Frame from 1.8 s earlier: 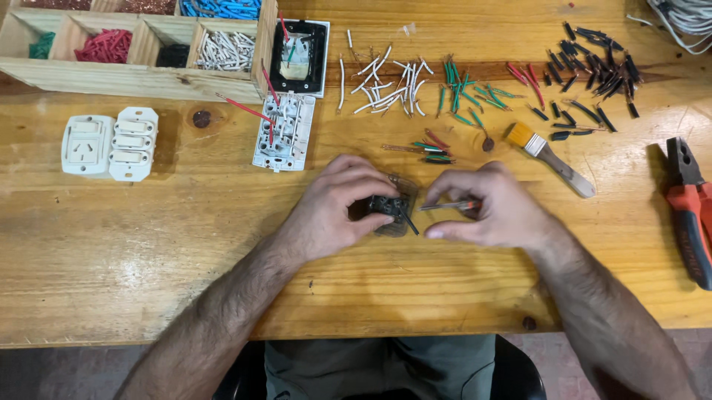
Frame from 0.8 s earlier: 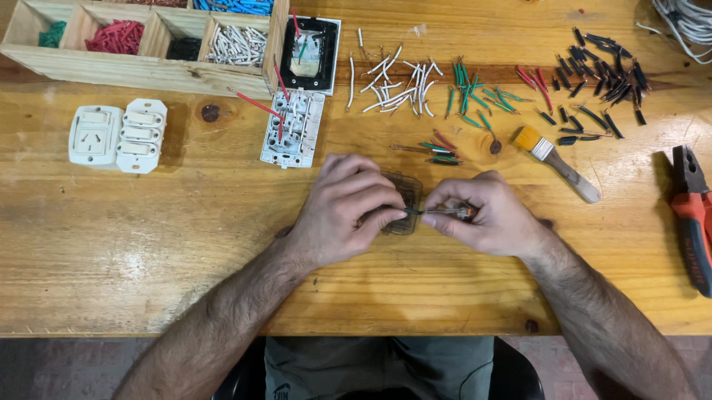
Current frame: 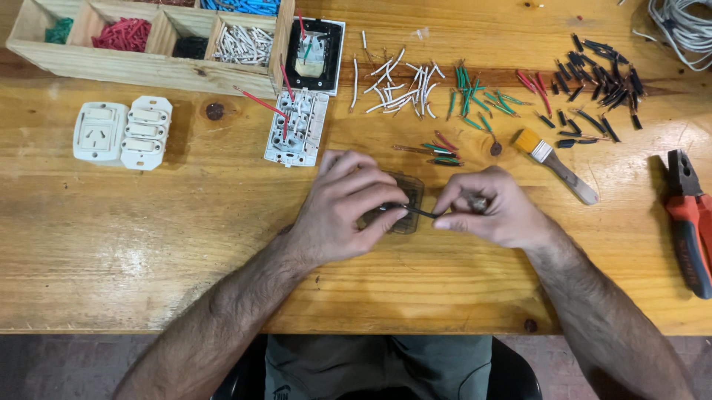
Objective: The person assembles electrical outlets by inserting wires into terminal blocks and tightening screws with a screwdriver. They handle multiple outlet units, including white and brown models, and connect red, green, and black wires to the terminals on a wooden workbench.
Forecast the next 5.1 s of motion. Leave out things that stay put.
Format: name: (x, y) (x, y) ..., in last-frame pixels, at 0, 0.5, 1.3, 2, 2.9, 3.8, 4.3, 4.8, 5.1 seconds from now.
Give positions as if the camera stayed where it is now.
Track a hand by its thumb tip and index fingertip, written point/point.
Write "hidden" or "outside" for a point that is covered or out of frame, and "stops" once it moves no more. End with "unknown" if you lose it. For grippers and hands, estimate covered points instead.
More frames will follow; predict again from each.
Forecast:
short black wire: (421, 212) (421, 203) (417, 191) (420, 188) (447, 162) (443, 164) (443, 164) (443, 164) hidden
orange-handled screwdriver: (474, 203) (471, 203) (475, 190) (485, 188) (490, 156) (460, 188) (456, 179) (453, 182) (448, 191)
left hand: (405, 208)/(404, 202) (413, 207)/(406, 202) (407, 186)/(396, 188) (403, 187)/(405, 185) (410, 212)/(406, 172) (402, 210)/(401, 188) stops
right hand: (436, 224)/(436, 217) (430, 209)/(437, 201) (429, 201)/(435, 196) (435, 195)/(442, 182) (455, 160)/(459, 152) (442, 197)/(443, 188) (450, 180)/(448, 183) (440, 189)/(443, 175) (435, 201)/(442, 182)

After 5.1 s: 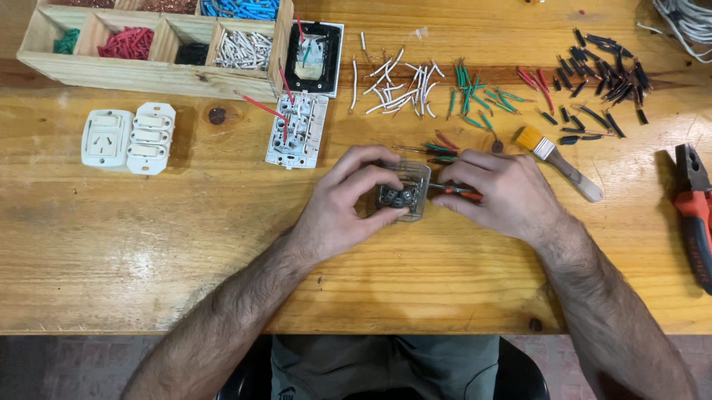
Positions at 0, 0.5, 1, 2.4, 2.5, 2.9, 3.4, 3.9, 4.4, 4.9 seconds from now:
brown translucent outlet with white socket: (402, 192) (408, 198) (411, 197) (204, 180) (198, 164) (202, 140) stops
white switch unit with red wires: (297, 130) (297, 130) (297, 130) (297, 130) (297, 130) (297, 130) (297, 130) (297, 130) (295, 134) (366, 196)
short white wire: hidden hidden hidden (204, 159) (204, 159) (204, 159) (204, 159) (204, 159) (243, 174) (363, 256)
left hand: (403, 208)/(401, 185) (409, 214)/(402, 186) (406, 214)/(400, 182) (153, 220)/(164, 200) (159, 205)/(168, 186) (173, 168)/(178, 159) (238, 215)/(234, 200) (270, 201)/(265, 185) (279, 196)/(274, 179) (334, 244)/(296, 146)
right hand: (437, 200)/(443, 181) (418, 239)/(426, 170) (411, 245)/(433, 165) (227, 215)/(201, 163) (222, 197)/(197, 151) (227, 171)/(206, 131) (290, 107)/(288, 87) (331, 125)/(305, 83) (303, 163)/(296, 87) (378, 230)/(369, 156)

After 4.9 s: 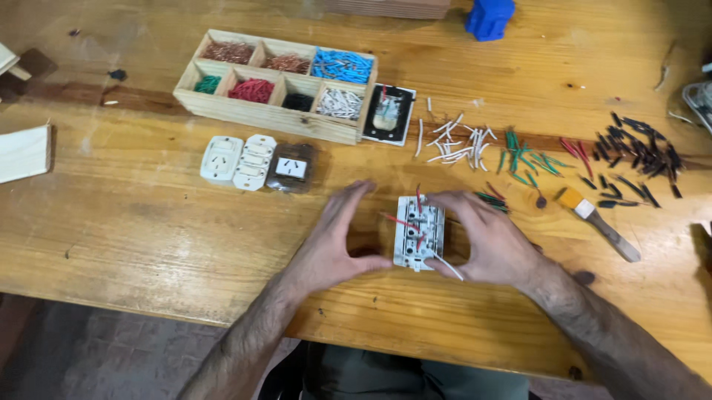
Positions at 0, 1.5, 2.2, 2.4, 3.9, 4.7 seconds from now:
orange-handled screwdriver: hidden (519, 232) (509, 249) (505, 249) (497, 261) (496, 262)
white switch unit with red wires: (419, 232) (432, 239) stops
short white wire: (447, 266) (482, 264) (479, 260) (478, 258) (472, 260) (469, 259)
left hand: (393, 268)/(370, 185) (429, 278)/(429, 213) (429, 280)/(430, 213) (429, 279)/(429, 212) (424, 285)/(428, 215) (425, 286)/(429, 215)
right hand: (428, 263)/(428, 198) (511, 229)/(509, 227) (501, 248)/(501, 249) (497, 248)/(498, 248) (483, 261)/(511, 260) (482, 273)/(501, 259)

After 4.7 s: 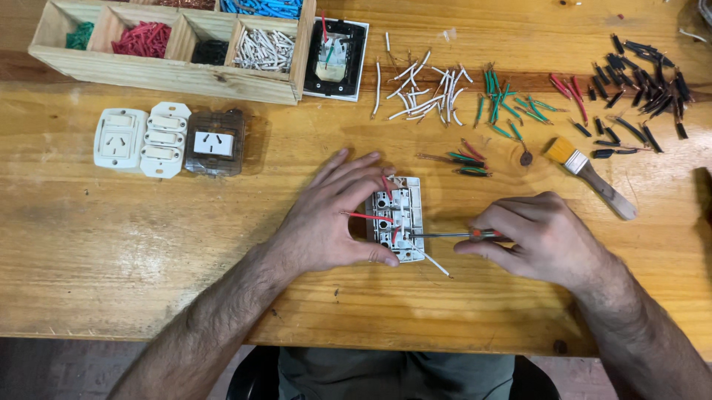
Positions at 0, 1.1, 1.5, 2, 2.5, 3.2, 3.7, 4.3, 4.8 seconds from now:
orange-handled screwdriver: (476, 234) (476, 233) (491, 223) (475, 217) stops
white switch unit with red wires: (395, 219) (395, 219) (395, 219) (396, 218) (396, 218) (400, 222) (400, 222) (409, 222) (412, 226)
short white wire: (435, 263) (436, 261) (436, 262) (438, 258) (443, 252) (447, 260) (440, 284) (446, 261) (443, 257)
left hand: (394, 271)/(394, 186) (394, 269)/(391, 190) (394, 268)/(392, 186) (395, 270)/(391, 182) (396, 269)/(389, 185) (420, 289)/(400, 244) (421, 291)/(422, 290) (409, 255)/(397, 269) (403, 254)/(400, 254)
right hand: (460, 251)/(482, 233) (460, 238)/(478, 232) (473, 225)/(493, 222) (442, 245)/(458, 216) (438, 252)/(447, 246) (451, 266)/(449, 250) (447, 283)/(441, 279) (450, 259)/(453, 257) (459, 269)/(454, 252)

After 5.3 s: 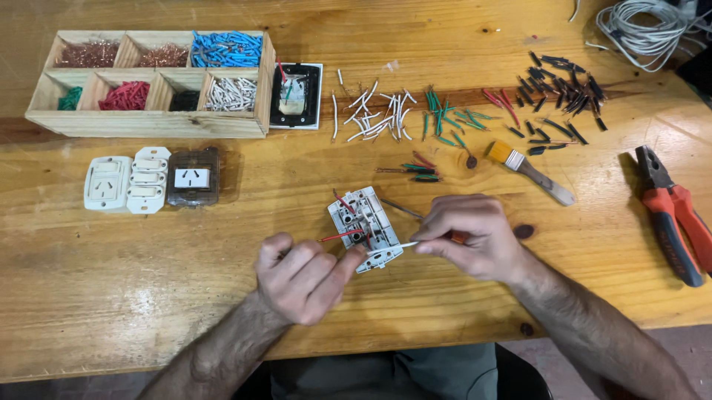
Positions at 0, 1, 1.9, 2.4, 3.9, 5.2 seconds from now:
orange-handled screwdriver: (425, 221) (425, 221) (439, 213) (426, 222) stops
short white wire: (400, 246) (410, 175) stops
left hand: (348, 258)/(361, 248) (338, 274)/(312, 184) (365, 270)/(364, 194) stops
right hand: (415, 252)/(419, 243) (431, 181)/(432, 166) (446, 220)/(443, 213) (432, 232)/(427, 220) (422, 232)/(424, 225) (416, 236)/(426, 222)

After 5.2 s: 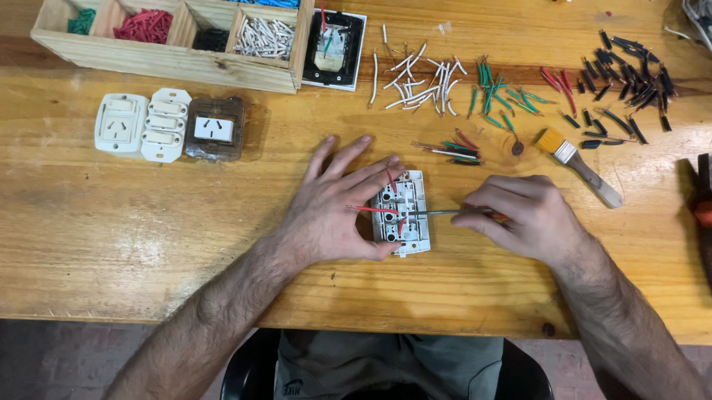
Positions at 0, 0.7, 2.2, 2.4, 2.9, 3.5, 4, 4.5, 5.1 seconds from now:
orange-handled screwdriver: (468, 211) (467, 211) (476, 205) (475, 205) (474, 207) (472, 205) (472, 208) (474, 210) (479, 194)
right hand: (453, 222)/(467, 208) (448, 229)/(463, 206) (462, 224)/(477, 201) (461, 224)/(476, 201) (463, 217)/(474, 212) (460, 225)/(480, 205) (459, 227)/(475, 207) (455, 225)/(475, 203) (460, 201)/(480, 186)

